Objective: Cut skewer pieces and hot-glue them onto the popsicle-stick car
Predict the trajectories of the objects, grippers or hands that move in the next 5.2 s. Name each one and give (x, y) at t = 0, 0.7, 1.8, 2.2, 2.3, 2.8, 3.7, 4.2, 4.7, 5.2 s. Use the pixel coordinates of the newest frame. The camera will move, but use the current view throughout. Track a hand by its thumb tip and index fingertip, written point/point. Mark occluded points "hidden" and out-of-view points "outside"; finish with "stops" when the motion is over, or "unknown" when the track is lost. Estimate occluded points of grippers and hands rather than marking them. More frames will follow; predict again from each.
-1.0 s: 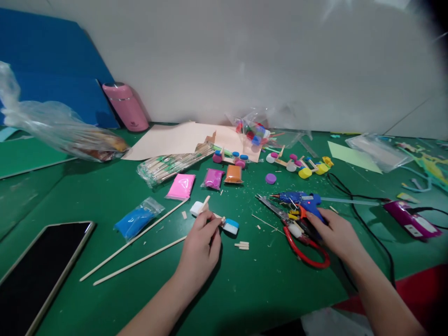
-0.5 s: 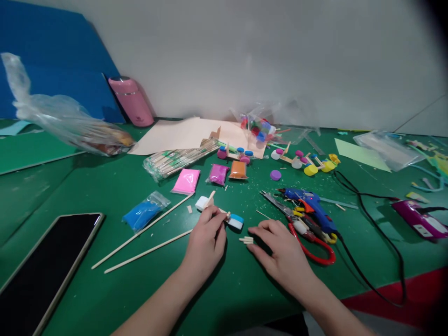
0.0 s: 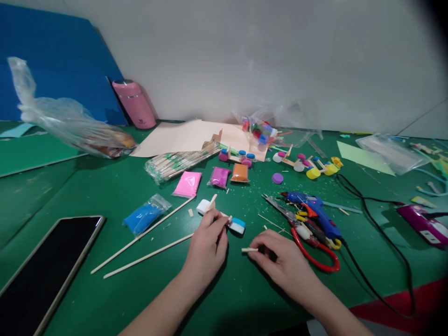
short cut skewer pieces: (250, 250) (237, 222) stops
right hand: (253, 252)/(252, 255) (242, 224)/(242, 226) (245, 230)/(238, 223) (245, 230)/(238, 222) (244, 230)/(238, 222) (245, 230)/(238, 223) (248, 234)/(245, 222) (245, 231)/(239, 223) stops

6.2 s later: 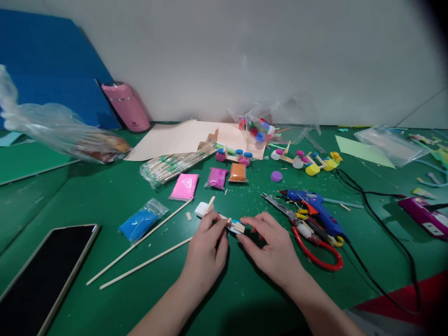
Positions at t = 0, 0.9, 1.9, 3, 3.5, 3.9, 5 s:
popsicle-stick car with white and blue bottle-cap wheels: (222, 217) (222, 217) (219, 226) (213, 222) (214, 222) (215, 222) (217, 226)
left hand: (225, 232)/(235, 225) (225, 232)/(235, 224) (220, 243)/(230, 234) (222, 244)/(227, 223) (223, 243)/(227, 223) (223, 243)/(228, 223) (207, 284)/(213, 278)
right hand: (244, 236)/(238, 222) (241, 231)/(234, 224) (242, 235)/(237, 224) (240, 224)/(232, 219) (240, 224)/(231, 219) (247, 223)/(239, 207) unknown

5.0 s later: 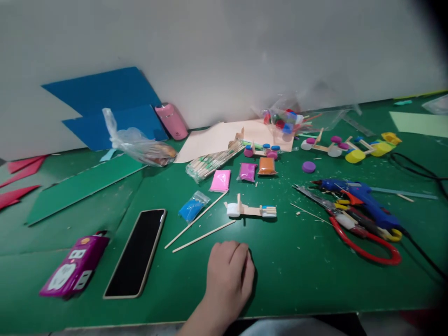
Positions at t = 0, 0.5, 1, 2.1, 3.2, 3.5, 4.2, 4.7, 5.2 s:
bag of blue clay: (193, 206) (193, 206) (193, 206) (184, 200) (257, 259) (255, 258) (253, 256) (230, 243) (191, 202)
left hand: (245, 255)/(250, 252) (234, 256)/(239, 253) (211, 229)/(211, 229) (189, 199)/(187, 200) (264, 266)/(253, 229) (258, 253)/(257, 244) (257, 247)/(255, 245) (233, 238)/(229, 234) (191, 195)/(190, 198)

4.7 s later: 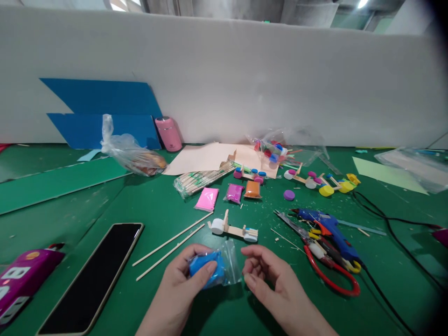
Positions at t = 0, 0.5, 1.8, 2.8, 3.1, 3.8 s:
bag of blue clay: (213, 268) (177, 219) (172, 219) (192, 204) (188, 215) (188, 215)
bag of light pink clay: (207, 199) (207, 199) (240, 270) (256, 272) (249, 272) (248, 301)
left hand: (217, 262)/(213, 258) (179, 212)/(176, 214) (239, 269)/(239, 257) (194, 208)/(194, 208) (215, 236)/(212, 215) (257, 290)/(255, 301)
right hand: (245, 276)/(240, 256) (251, 273)/(245, 258) (254, 280)/(247, 264) (270, 271)/(261, 263) (266, 267)/(256, 270) (266, 284)/(262, 281)

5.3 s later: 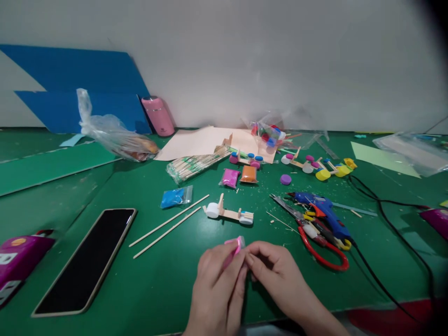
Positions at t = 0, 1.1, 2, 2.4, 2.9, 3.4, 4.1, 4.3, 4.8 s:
bag of light pink clay: (234, 247) (238, 258) (240, 249) (241, 249) (240, 254) (238, 248) (237, 253) (233, 251) (235, 254)
left hand: (237, 272)/(248, 252) (234, 268)/(242, 255) (235, 272)/(245, 254) (234, 274)/(244, 256) (238, 275)/(246, 255) (239, 258)/(243, 259) (241, 266)/(241, 283) (238, 272)/(240, 285) (237, 267)/(236, 286)
right hand: (246, 255)/(241, 268) (233, 256)/(236, 265) (241, 251)/(235, 262) (240, 252)/(234, 263) (243, 252)/(239, 266) (240, 254)/(239, 269) (240, 261)/(244, 278) (239, 265)/(247, 279) (241, 264)/(244, 281)

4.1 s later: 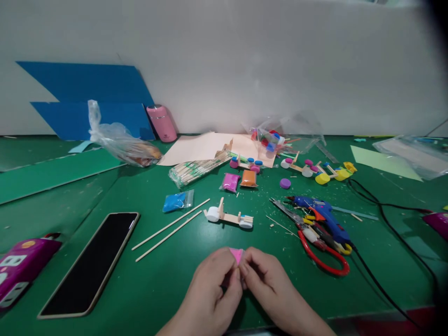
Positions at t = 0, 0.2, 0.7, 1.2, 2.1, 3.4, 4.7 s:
bag of light pink clay: (237, 256) (233, 254) (235, 258) (232, 257) (233, 267) (237, 261) (235, 268)
left hand: (239, 268)/(240, 286) (237, 275)/(239, 288) (236, 270)/(235, 289) (239, 280)/(238, 296) (225, 261)/(224, 276) (224, 253)/(233, 232) (221, 260)/(223, 265)
right hand: (239, 264)/(243, 281) (239, 269)/(246, 282) (240, 267)/(243, 284) (245, 277)/(249, 291) (247, 268)/(253, 282) (242, 264)/(232, 256) (238, 274)/(231, 254)

